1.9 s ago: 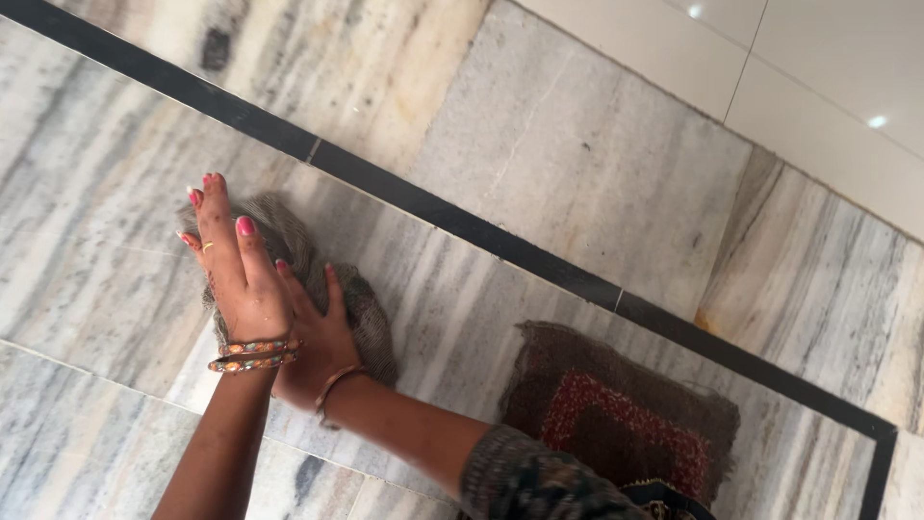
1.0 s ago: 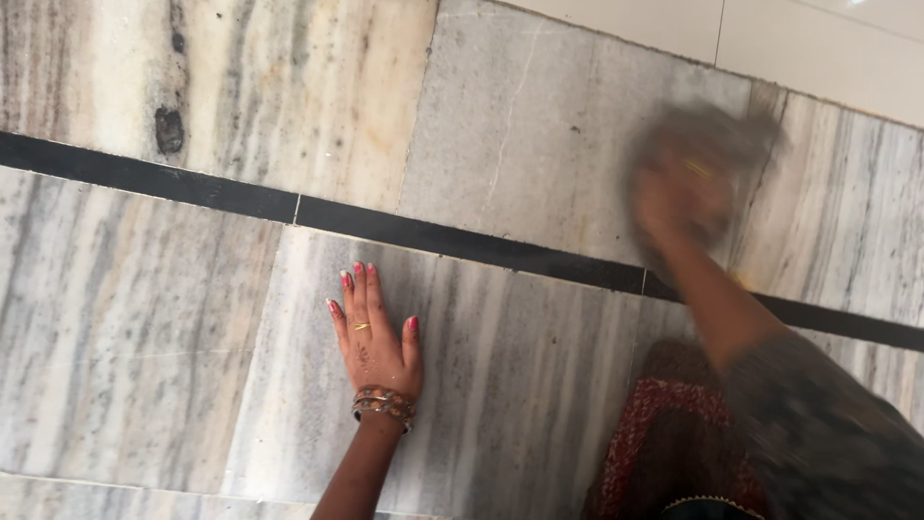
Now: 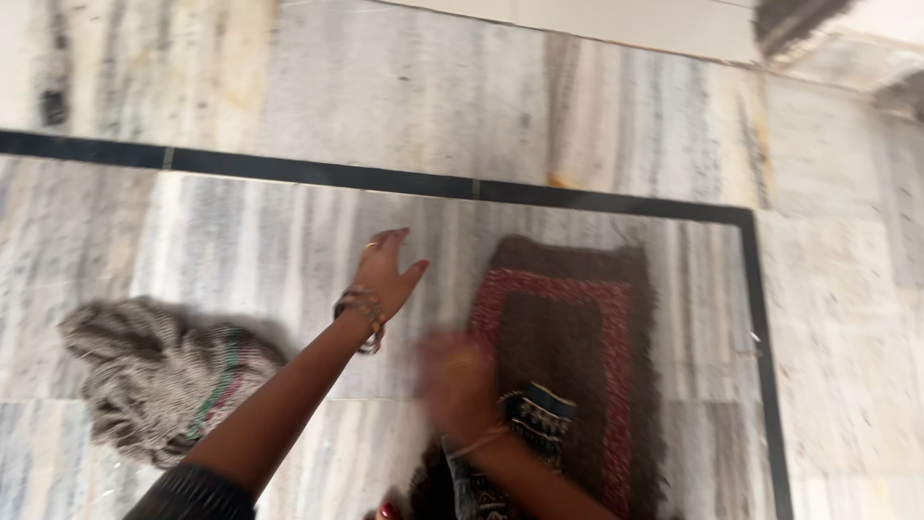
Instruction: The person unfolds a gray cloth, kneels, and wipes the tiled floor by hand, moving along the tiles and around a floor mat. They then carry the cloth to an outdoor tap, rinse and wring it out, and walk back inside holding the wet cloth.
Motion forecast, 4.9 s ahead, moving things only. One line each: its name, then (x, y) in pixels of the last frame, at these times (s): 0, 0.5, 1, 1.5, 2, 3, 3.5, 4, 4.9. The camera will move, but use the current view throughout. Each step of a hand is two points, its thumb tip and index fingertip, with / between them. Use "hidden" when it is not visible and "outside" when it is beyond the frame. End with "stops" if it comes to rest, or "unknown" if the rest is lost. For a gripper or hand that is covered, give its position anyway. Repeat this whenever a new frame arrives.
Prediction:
gray cleaning cloth: (162, 376) (162, 376) (162, 376) (162, 376) (162, 376) (162, 376) (139, 357) (314, 258) (660, 253)
brown doormat with red border: (563, 368) (526, 359) (456, 237) (426, 236) (468, 188) (497, 130) (493, 135) (495, 130) (493, 124)
left hand: (426, 265)/(405, 224) (482, 268)/(477, 247) (315, 205)/(288, 185) (262, 249)/(238, 212) (403, 185)/(379, 137) (401, 171)/(394, 148) (361, 226)/(359, 200) (385, 187)/(391, 169) (393, 176)/(401, 167)
right hand: (426, 388)/(419, 362) (608, 331)/(619, 319) (519, 129)/(539, 103) (518, 226)/(535, 196) (551, 148)/(591, 123) (533, 159)/(566, 125) (126, 403)/(85, 381) (263, 296)/(258, 258) (635, 271)/(654, 240)

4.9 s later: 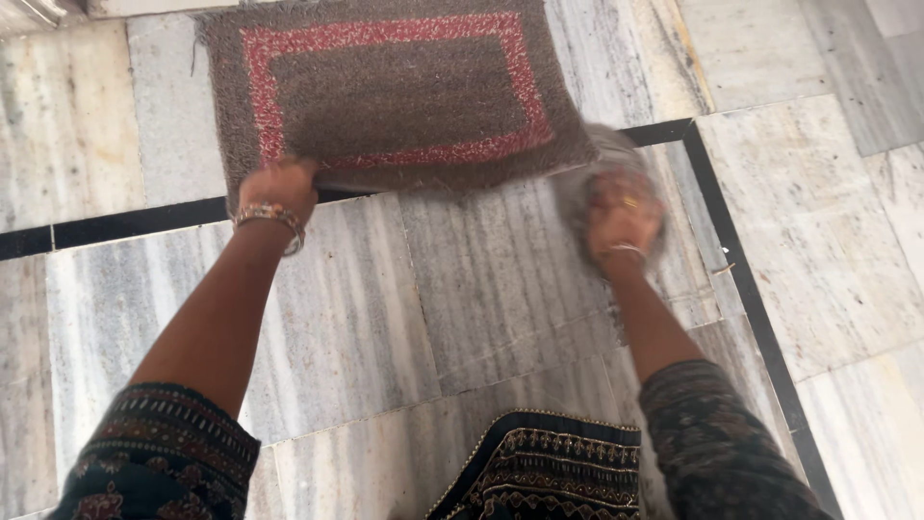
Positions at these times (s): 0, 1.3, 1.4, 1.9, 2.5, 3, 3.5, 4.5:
gray cleaning cloth: (614, 181) (524, 191) (570, 156) (725, 193) (578, 495) outside hidden hidden
left hand: (311, 182)/(318, 170) (469, 202)/(468, 154) (482, 203)/(474, 150) (503, 189)/(493, 142) (539, 456)/(510, 453) outside unknown
right hand: (593, 207)/(604, 169) (562, 201)/(554, 182) (595, 163)/(588, 143) (688, 223)/(723, 189) (594, 473)/(584, 413) unknown

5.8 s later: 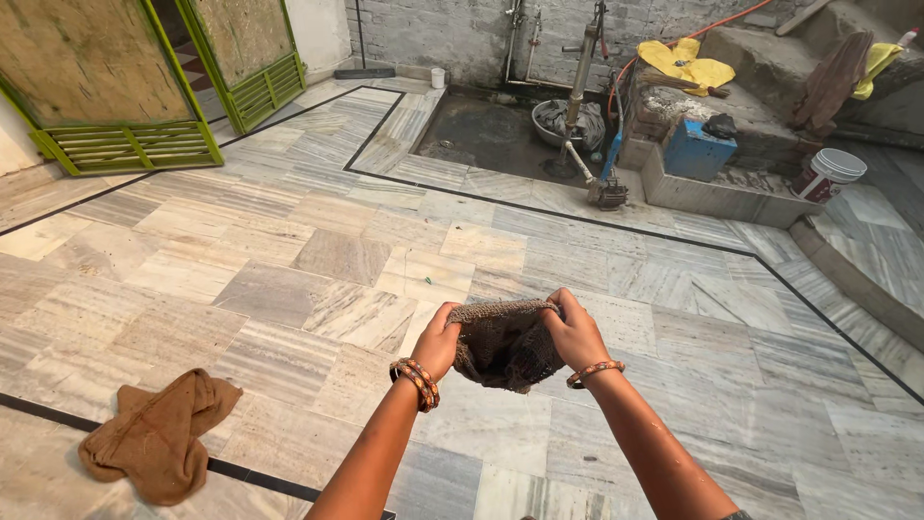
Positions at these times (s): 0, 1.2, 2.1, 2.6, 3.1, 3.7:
gray cleaning cloth: (505, 342) (384, 72) (402, 23) (426, 18) outside outside
left hand: (457, 322)/(463, 308) (382, 55)/(384, 54) outside/(398, 0) outside outside (487, 16)/(489, 19)
right hand: (541, 309)/(547, 309) (428, 30)/(422, 32) (407, 11)/(412, 12) (461, 20)/(458, 20) outside outside

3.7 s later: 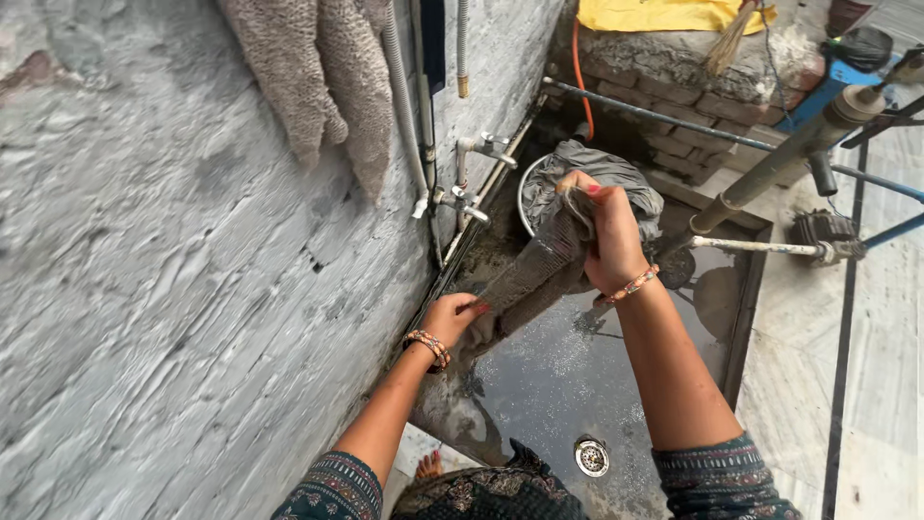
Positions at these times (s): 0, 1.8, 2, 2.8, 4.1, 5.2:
gray cleaning cloth: (534, 274) (486, 304) (491, 298) (483, 312) stops
left hand: (488, 302)/(484, 298) (504, 249)/(497, 263) (509, 249)/(501, 260) (505, 268)/(502, 268) (498, 274)/(501, 263) (498, 274)/(493, 276)

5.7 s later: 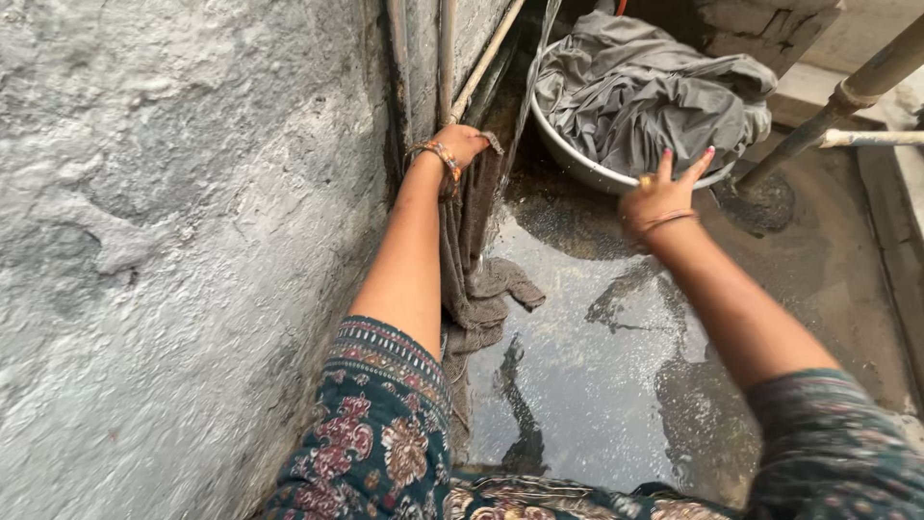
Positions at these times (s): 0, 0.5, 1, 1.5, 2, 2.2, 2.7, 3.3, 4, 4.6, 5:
gray cleaning cloth: (476, 246) (474, 239) (481, 235) (490, 227) (499, 200) (499, 202) (506, 192) (500, 197) (503, 198) (505, 201) (516, 200)
left hand: (514, 129)/(503, 153) (514, 115)/(505, 132) (522, 109)/(511, 131) (545, 110)/(530, 130) (514, 149)/(498, 122) (515, 117)/(515, 101) (522, 135)/(501, 140) (539, 112)/(506, 106) (537, 88)/(534, 69) (542, 94)/(534, 84) (541, 84)/(523, 70)
right hand: (600, 227)/(602, 218) outside/(790, 477) (766, 181)/(736, 187) (534, 191)/(536, 157) (545, 62)/(525, 81) (522, 87)/(511, 97) (583, 40)/(580, 41) (543, 86)/(531, 93) (514, 92)/(506, 101) (525, 79)/(517, 86) (503, 111)/(500, 111)

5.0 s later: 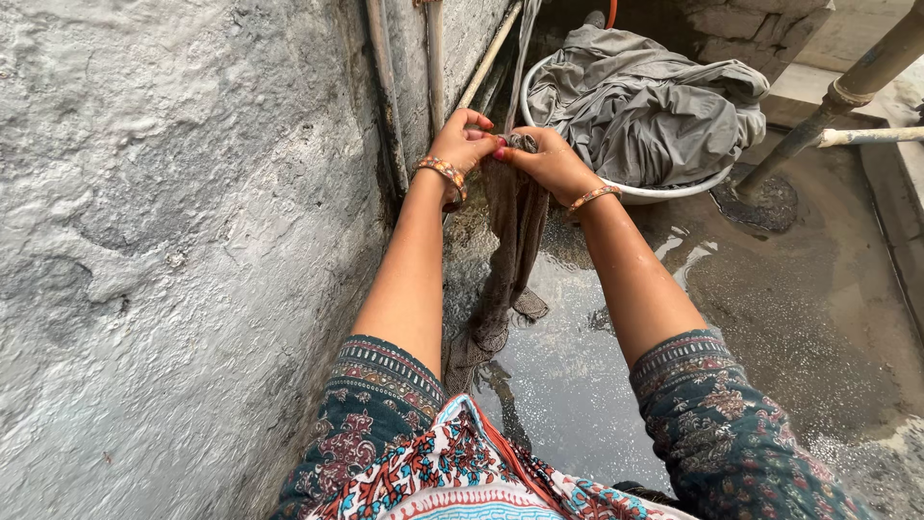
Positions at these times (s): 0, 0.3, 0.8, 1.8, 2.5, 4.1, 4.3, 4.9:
gray cleaning cloth: (508, 238) (502, 231) (512, 214) (534, 228) (537, 219) (513, 137) (515, 123) (500, 155)
left hand: (526, 124)/(507, 110) (529, 112)/(517, 141) (525, 128)/(520, 146) (499, 102)/(510, 126) (518, 121)/(531, 144) (557, 172)/(542, 163) (526, 147)/(522, 143) (509, 130)/(504, 104)
right hand: (490, 150)/(487, 149) (509, 118)/(502, 120) (548, 96)/(541, 99) (571, 110)/(567, 110) (544, 121)/(540, 124) (614, 5)/(600, 7) (646, 10)/(638, 11) (492, 170)/(495, 134)

